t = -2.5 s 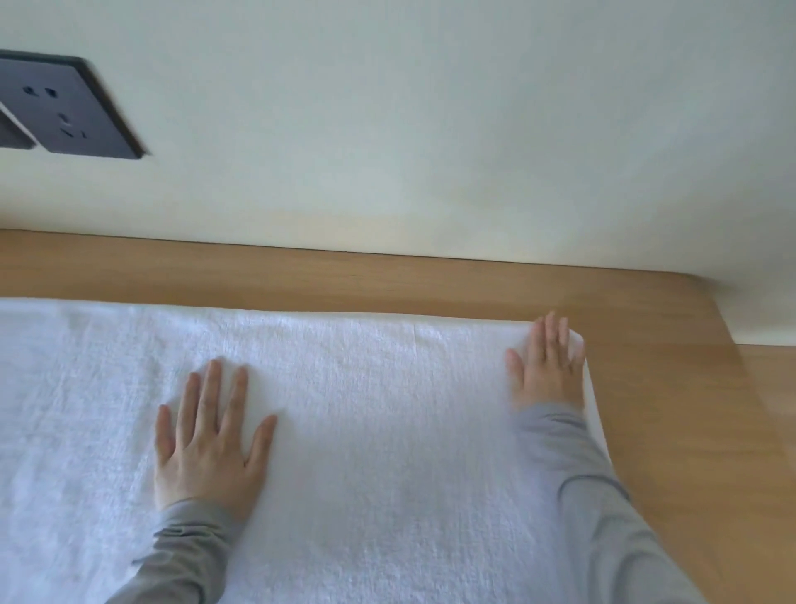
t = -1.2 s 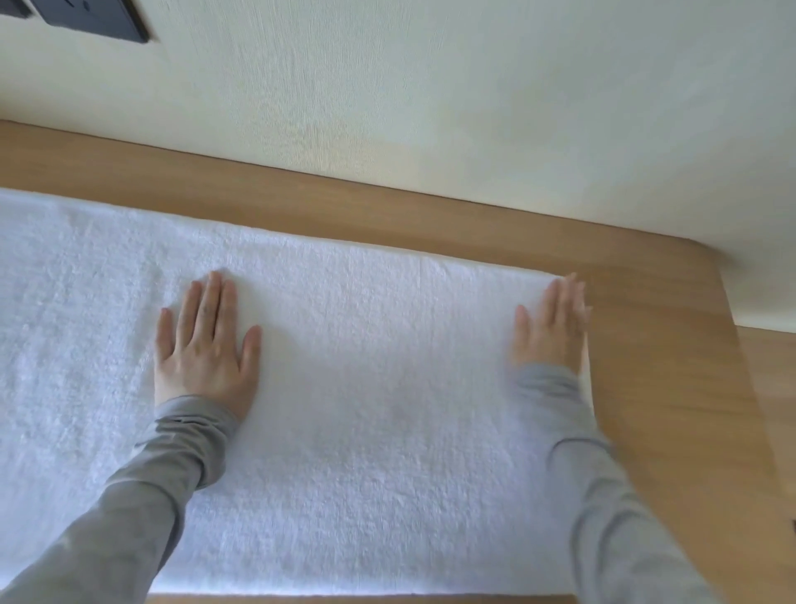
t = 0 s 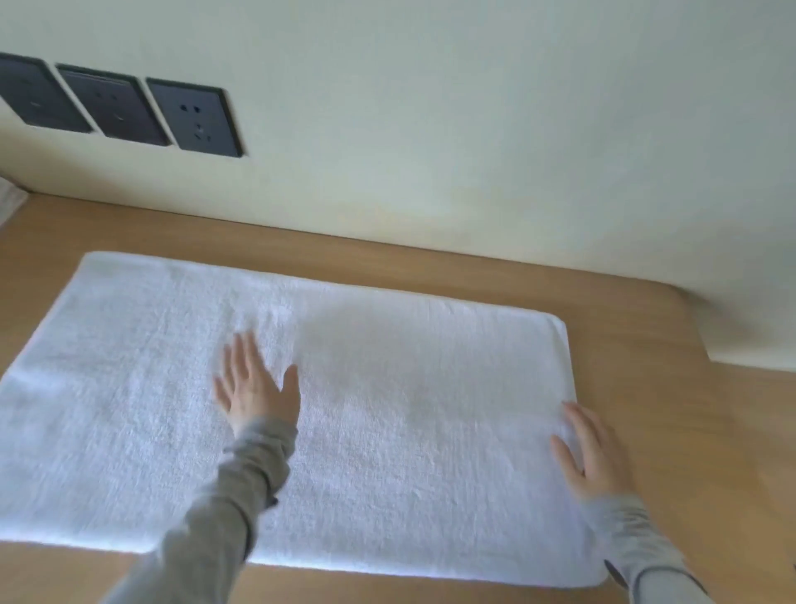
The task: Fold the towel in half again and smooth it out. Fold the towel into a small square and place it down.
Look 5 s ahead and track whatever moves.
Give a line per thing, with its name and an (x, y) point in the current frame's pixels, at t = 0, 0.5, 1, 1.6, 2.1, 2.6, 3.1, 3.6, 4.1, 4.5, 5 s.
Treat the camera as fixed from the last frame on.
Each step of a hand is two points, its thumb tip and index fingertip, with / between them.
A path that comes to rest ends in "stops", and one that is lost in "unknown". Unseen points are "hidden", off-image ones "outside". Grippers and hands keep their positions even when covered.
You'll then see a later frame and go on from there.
white towel with embossed lettering: (298, 411) (298, 411) (319, 413) (347, 426) (339, 407) (300, 399) (149, 393) (174, 379) (143, 380) (158, 381) (155, 385)
left hand: (291, 363)/(245, 330) (443, 529)/(400, 603) (534, 530)/(550, 557) (587, 528)/(506, 562) (543, 564)/(503, 538) (209, 586)/outside outside outside outside outside outside
right hand: (556, 444)/(565, 415) (532, 323)/(531, 298) (524, 321)/(525, 306) (541, 302)/(531, 287) (478, 207)/(465, 216) (365, 173)/(356, 162) (43, 173)/(52, 176) (31, 309)/(43, 306) outside/(52, 288) (17, 301)/(52, 275) (35, 281)/(49, 258)

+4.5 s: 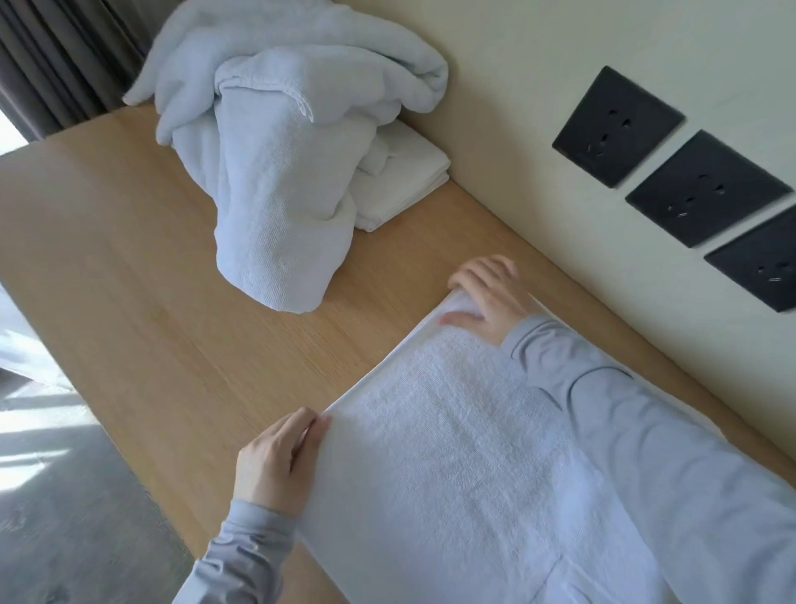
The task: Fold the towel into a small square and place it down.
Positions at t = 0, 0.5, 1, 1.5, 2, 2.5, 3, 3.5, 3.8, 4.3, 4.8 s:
white towel with embossed lettering: (491, 467) (482, 465) (480, 460) (477, 472) (477, 472) (477, 472) (477, 472) (485, 482) (501, 478) (614, 553) (614, 553)
left hand: (319, 419)/(309, 447) (309, 422)/(307, 448) (307, 425)/(305, 451) (423, 476)/(383, 432) (454, 501)/(379, 447) (547, 595)/(453, 521) outside/(522, 593) (387, 557)/(384, 576) (408, 542)/(382, 574) (539, 417)/(513, 367) outside/(569, 506)
right hand: (437, 313)/(456, 290) (446, 292)/(468, 275) (480, 265)/(486, 260) (395, 415)/(375, 381) (498, 372)/(500, 321) (644, 432)/(635, 368) (672, 463)/(666, 407) (558, 347)/(582, 338) (600, 365)/(618, 347) outside outside

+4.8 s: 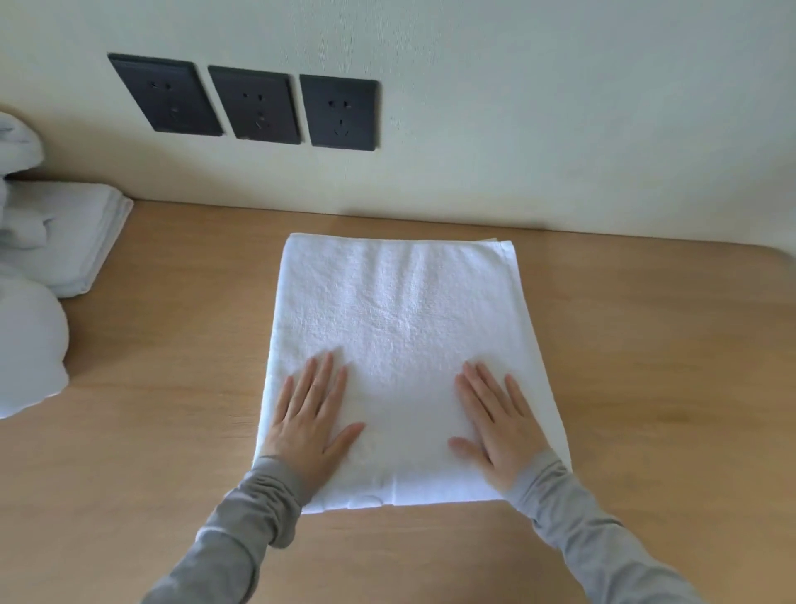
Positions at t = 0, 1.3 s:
left hand: (362, 418)/(342, 361) (293, 268)/(293, 287)
right hand: (450, 430)/(460, 380) (502, 282)/(517, 287)

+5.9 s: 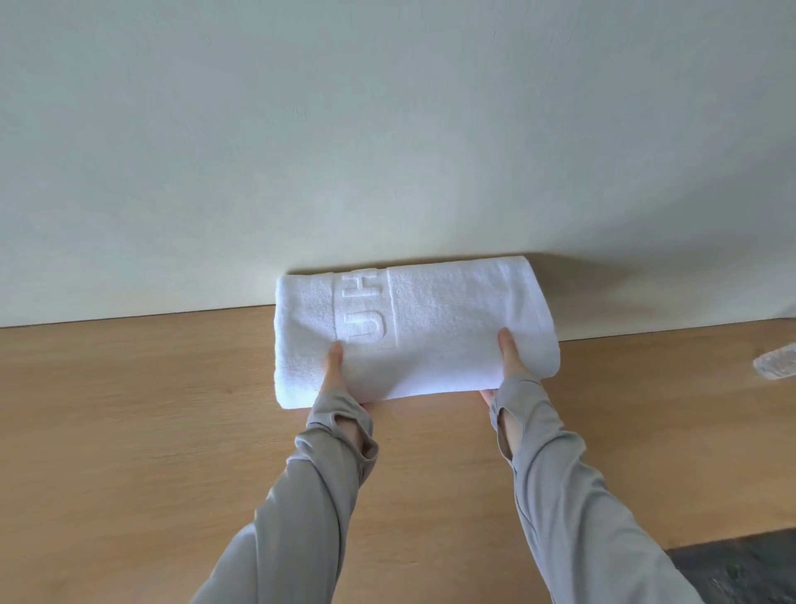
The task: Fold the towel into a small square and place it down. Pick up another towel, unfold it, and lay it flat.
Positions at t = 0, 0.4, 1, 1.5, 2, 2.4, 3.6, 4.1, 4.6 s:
white towel with embossed lettering: (417, 330) (386, 337) stops
left hand: (344, 339)/(358, 374) (324, 367)/(328, 397) outside unknown
right hand: (496, 327)/(511, 355) (452, 350)/(448, 383) outside outside outside outside unknown

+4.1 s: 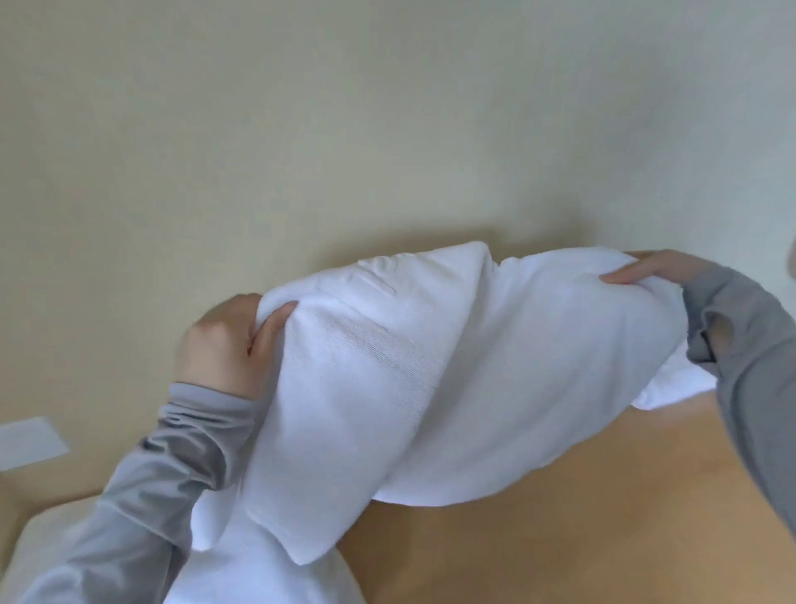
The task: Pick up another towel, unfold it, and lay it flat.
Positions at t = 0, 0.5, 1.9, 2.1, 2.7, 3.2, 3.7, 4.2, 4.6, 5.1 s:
plain white towel: (429, 374) (575, 494) (589, 522) (589, 522) (589, 522) (589, 522) (595, 532) (597, 529) (594, 535) (601, 534)
left hand: (287, 299)/(257, 336) (529, 466)/(492, 469) (488, 449)/(452, 441) (528, 506)/(478, 483) (470, 584)/(414, 587) outside (469, 587)/outside outside outside outside

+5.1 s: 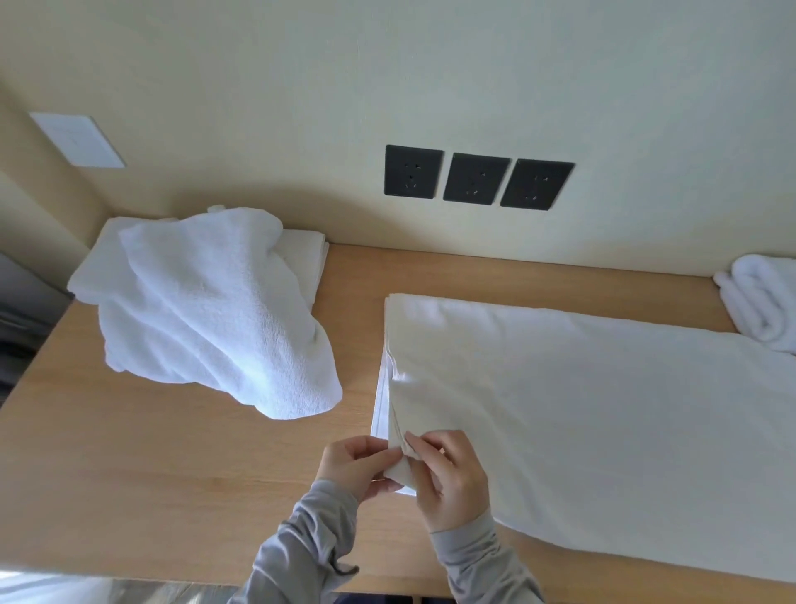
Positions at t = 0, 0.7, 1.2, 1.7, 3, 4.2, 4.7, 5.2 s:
plain white towel: (597, 430) (596, 429) (604, 417) (602, 432) (502, 427) (493, 405) (492, 404) (494, 392)
left hand: (399, 453)/(397, 456) (384, 443)/(406, 450) (407, 458)/(397, 465) (425, 454)/(421, 462) (377, 479)/(372, 500) (372, 482)/(373, 494) (367, 484)/(371, 493) (348, 467)/(356, 456)
right hand: (427, 444)/(411, 433) (422, 445)/(417, 439) (444, 414)/(436, 413) (432, 432)/(422, 430) (416, 318)/(385, 321) (402, 304)/(380, 299) (402, 305)/(388, 312) (412, 270)/(411, 273)

